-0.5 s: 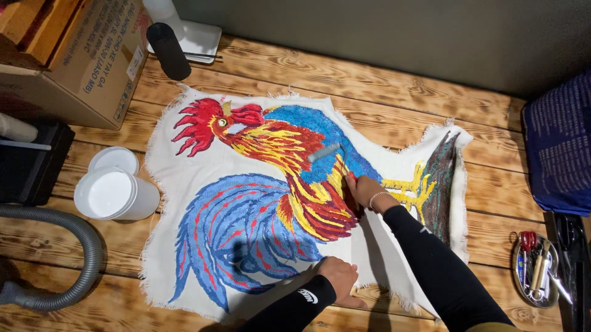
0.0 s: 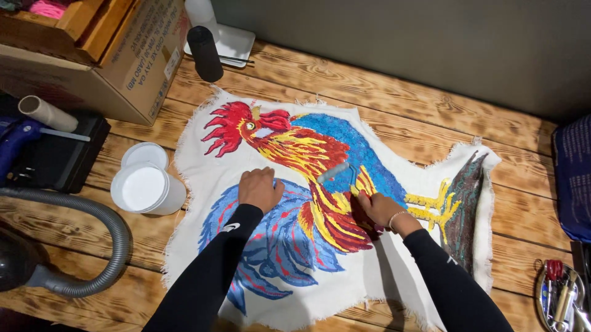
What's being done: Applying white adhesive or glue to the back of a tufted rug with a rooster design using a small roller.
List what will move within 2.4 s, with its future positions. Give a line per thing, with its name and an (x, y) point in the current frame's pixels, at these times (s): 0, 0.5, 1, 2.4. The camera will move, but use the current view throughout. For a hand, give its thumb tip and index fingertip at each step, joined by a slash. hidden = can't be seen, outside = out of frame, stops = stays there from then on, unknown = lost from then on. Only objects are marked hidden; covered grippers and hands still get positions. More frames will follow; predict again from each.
small paint roller with red handle: (354, 183) (357, 184) (185, 174) (179, 189)
left hand: (281, 180)/(274, 173) (247, 176)/(240, 173) (234, 189)/(222, 173) (243, 197)/(232, 175)
right hand: (361, 192)/(374, 212) (360, 195)/(377, 219) (209, 200)/(224, 196) (206, 196)/(190, 213)

